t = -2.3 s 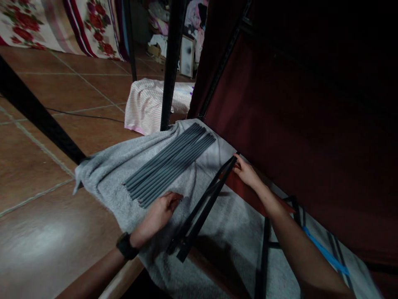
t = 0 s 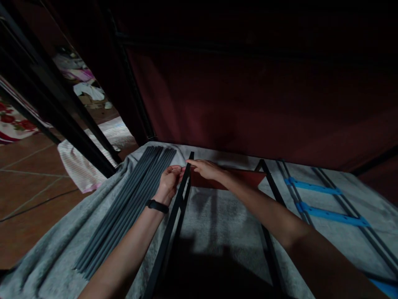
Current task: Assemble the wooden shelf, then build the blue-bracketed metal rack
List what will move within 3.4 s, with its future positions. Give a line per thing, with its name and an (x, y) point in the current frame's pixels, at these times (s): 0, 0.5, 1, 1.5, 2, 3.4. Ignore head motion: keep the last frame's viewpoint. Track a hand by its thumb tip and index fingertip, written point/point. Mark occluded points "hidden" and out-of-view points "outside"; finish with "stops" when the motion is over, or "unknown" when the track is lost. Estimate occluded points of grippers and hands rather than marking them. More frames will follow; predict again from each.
two-tier wooden shelf with black metal frame: (224, 216) (224, 215) (224, 215) (222, 214) (219, 207) (225, 214)

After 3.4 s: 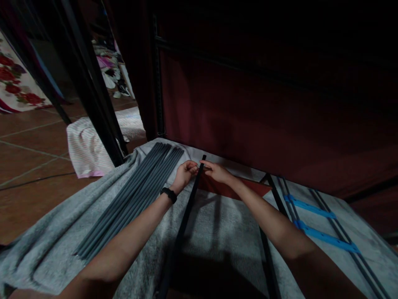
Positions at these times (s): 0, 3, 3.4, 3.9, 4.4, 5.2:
right hand: (206, 173)/(198, 162) (207, 172)/(204, 165) (206, 172)/(202, 169) stops

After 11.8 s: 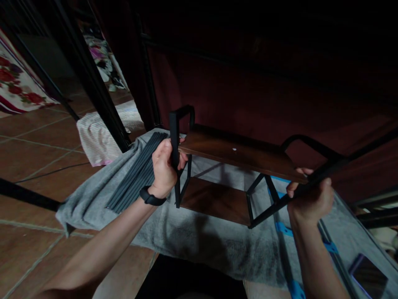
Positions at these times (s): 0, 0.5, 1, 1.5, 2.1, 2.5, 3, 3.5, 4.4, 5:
two-tier wooden shelf with black metal frame: (230, 169) (233, 180) (235, 180) (235, 178) (237, 177) (237, 179) (233, 176) (234, 176) (235, 178) (238, 179)
left hand: (169, 140)/(183, 141) (160, 172)/(176, 166) (165, 174)/(177, 165) (161, 176)/(166, 161) (177, 185)/(170, 166) (178, 187)/(167, 164) unknown
right hand: (330, 181)/(306, 174) (345, 216)/(318, 203) (346, 216)/(319, 195) (351, 219)/(332, 203) (333, 217)/(324, 199) (339, 218)/(322, 202) (340, 215)/(322, 211) (344, 214)/(323, 215) (329, 221)/(311, 205) (294, 227)/(289, 211)

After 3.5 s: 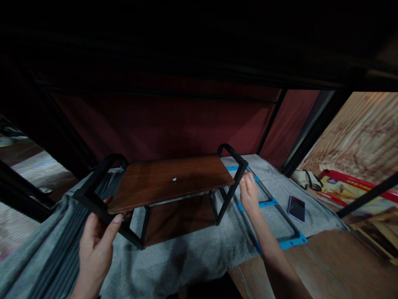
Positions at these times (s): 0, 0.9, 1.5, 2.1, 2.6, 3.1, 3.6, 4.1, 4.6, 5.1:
right hand: (242, 179)/(238, 185) (244, 187)/(238, 182) (233, 204)/(230, 193) (220, 226)/(220, 218) (221, 229)/(221, 222) (220, 232)/(220, 224) (220, 231)/(220, 226) (221, 231)/(219, 223) (220, 230)/(218, 220) (220, 232)/(219, 225)

